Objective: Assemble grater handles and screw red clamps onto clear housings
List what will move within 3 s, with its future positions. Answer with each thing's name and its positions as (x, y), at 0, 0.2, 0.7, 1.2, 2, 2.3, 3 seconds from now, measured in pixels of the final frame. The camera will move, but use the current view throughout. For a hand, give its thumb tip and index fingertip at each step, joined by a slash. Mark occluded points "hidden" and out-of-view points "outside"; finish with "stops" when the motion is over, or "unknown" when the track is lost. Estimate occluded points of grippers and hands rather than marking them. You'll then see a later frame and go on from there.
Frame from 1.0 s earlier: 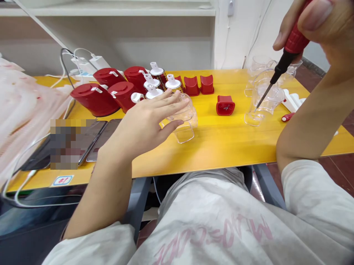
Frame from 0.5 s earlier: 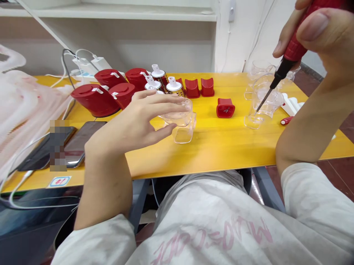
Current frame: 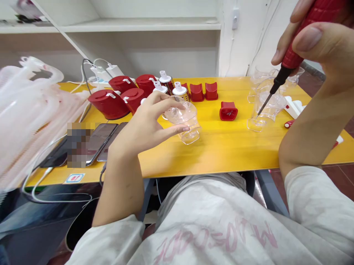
red and black screwdriver: (287, 68) (281, 71) (236, 68) (196, 58) (184, 64) (184, 62) (177, 83)
clear plastic grater housing: (185, 122) (192, 122) (203, 128) (203, 129) (201, 129) (199, 131) (196, 134)
left hand: (191, 128)/(187, 111) (186, 134)/(192, 109) (197, 138)/(199, 110) (198, 143)/(198, 115) (197, 146)/(197, 115) (194, 148)/(197, 112) (185, 125)/(196, 122)
right hand: (290, 45)/(293, 15) (310, 12)/(262, 56) (237, 27)/(207, 73) outside unknown

